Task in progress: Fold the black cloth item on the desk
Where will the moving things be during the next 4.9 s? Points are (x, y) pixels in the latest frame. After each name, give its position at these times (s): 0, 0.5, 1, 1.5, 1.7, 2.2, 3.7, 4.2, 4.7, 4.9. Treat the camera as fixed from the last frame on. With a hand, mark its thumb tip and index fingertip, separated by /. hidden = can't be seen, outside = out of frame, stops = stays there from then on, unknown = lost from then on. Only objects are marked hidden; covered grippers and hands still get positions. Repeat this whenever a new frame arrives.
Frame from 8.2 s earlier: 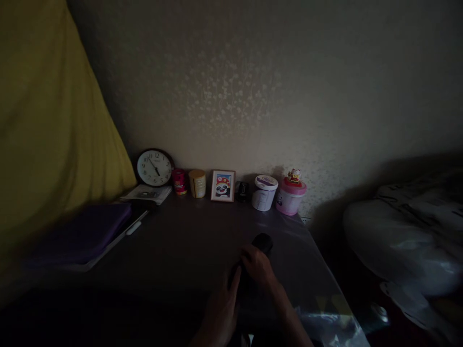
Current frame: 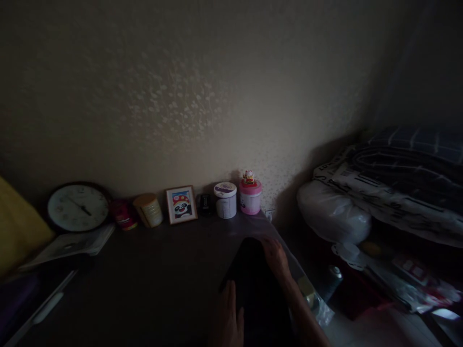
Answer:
black cloth folding umbrella: (255, 288) (258, 288) (254, 278) (253, 279) (253, 279) (256, 277) (253, 268) (254, 273) (256, 276) (255, 278)
left hand: (237, 309)/(234, 284) (233, 324)/(233, 284) (236, 318)/(235, 282) (238, 316)/(236, 288) (235, 318)/(232, 290) (245, 304)/(245, 278) (246, 310)/(240, 276) (249, 315)/(239, 277) (236, 327)/(237, 279) (237, 324)/(236, 278)
right hand: (266, 245)/(263, 240) (283, 271)/(282, 269) (263, 266)/(263, 260) (238, 258)/(240, 248) (238, 259)/(241, 250) (234, 263)/(232, 272) (261, 240)/(260, 235) unknown

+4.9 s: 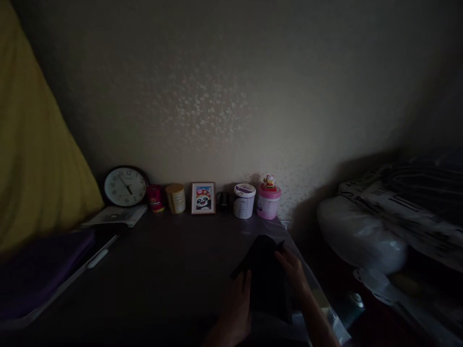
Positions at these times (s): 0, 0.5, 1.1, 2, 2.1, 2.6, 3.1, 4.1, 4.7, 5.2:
black cloth folding umbrella: (266, 277) (261, 277) (266, 277) (263, 276) (262, 277) (266, 275) (266, 275) (258, 273) (256, 275) (260, 278)
left hand: (244, 315)/(248, 273) (245, 308)/(244, 280) (254, 294)/(257, 271) (244, 306)/(251, 272) (242, 311)/(250, 273) (240, 310)/(248, 272) (240, 310)/(246, 270) (241, 312)/(245, 273) (237, 312)/(239, 280) (243, 302)/(251, 273)
right hand: (276, 254)/(276, 250) (254, 246)/(256, 239) (253, 252)/(248, 249) (263, 240)/(258, 236) (261, 248)/(256, 244) (284, 251)/(281, 247) (288, 263)/(285, 265) (262, 241)/(263, 238) (253, 243)/(254, 239) (251, 253)/(245, 252)

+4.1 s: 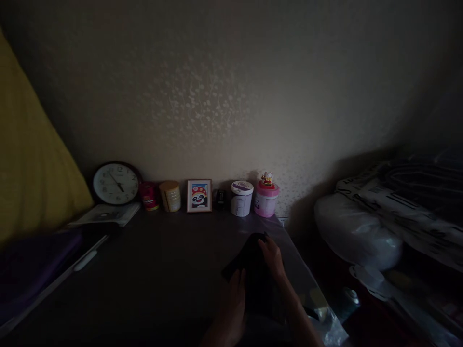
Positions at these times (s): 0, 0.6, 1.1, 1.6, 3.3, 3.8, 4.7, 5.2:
left hand: (238, 314)/(243, 273) (235, 314)/(236, 280) (240, 304)/(249, 273) (233, 313)/(243, 271) (236, 303)/(232, 264) (236, 307)/(235, 268) (232, 306)/(236, 268) (234, 307)/(236, 275)
right hand: (260, 240)/(261, 237) (251, 243)/(252, 238) (249, 253)/(243, 252) (256, 241)/(251, 237) unknown

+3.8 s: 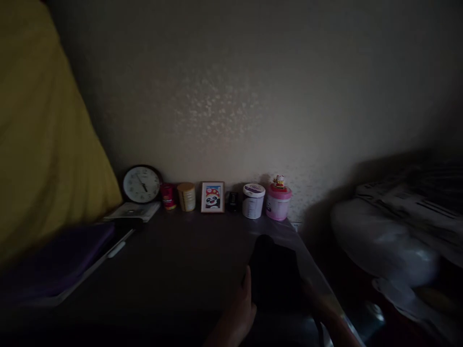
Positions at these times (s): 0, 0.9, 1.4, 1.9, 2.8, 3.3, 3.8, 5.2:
left hand: (249, 306)/(247, 268) (244, 304)/(248, 268) (246, 306)/(248, 275) (262, 295)/(264, 284) (250, 298)/(259, 274) (249, 297)/(259, 274) (258, 317)/(258, 274) (245, 311)/(253, 276)

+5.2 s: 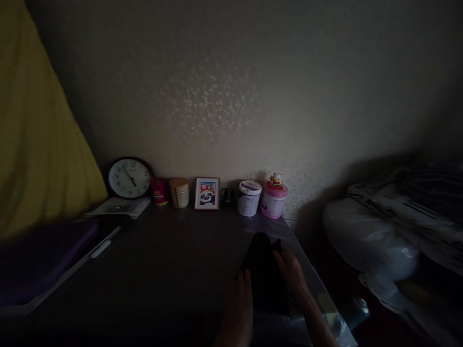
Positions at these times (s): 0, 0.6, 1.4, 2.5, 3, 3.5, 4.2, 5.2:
left hand: (240, 311)/(248, 275) (242, 309)/(248, 274) (246, 297)/(246, 275) (241, 319)/(248, 271) (240, 313)/(243, 273) (240, 316)/(240, 275) (247, 311)/(241, 278) (249, 311)/(241, 278)
right hand: (276, 252)/(275, 247) (283, 259)/(282, 258) (256, 239)/(255, 241) (248, 250)/(243, 251) (254, 250)/(247, 248) (248, 255)/(245, 261) unknown

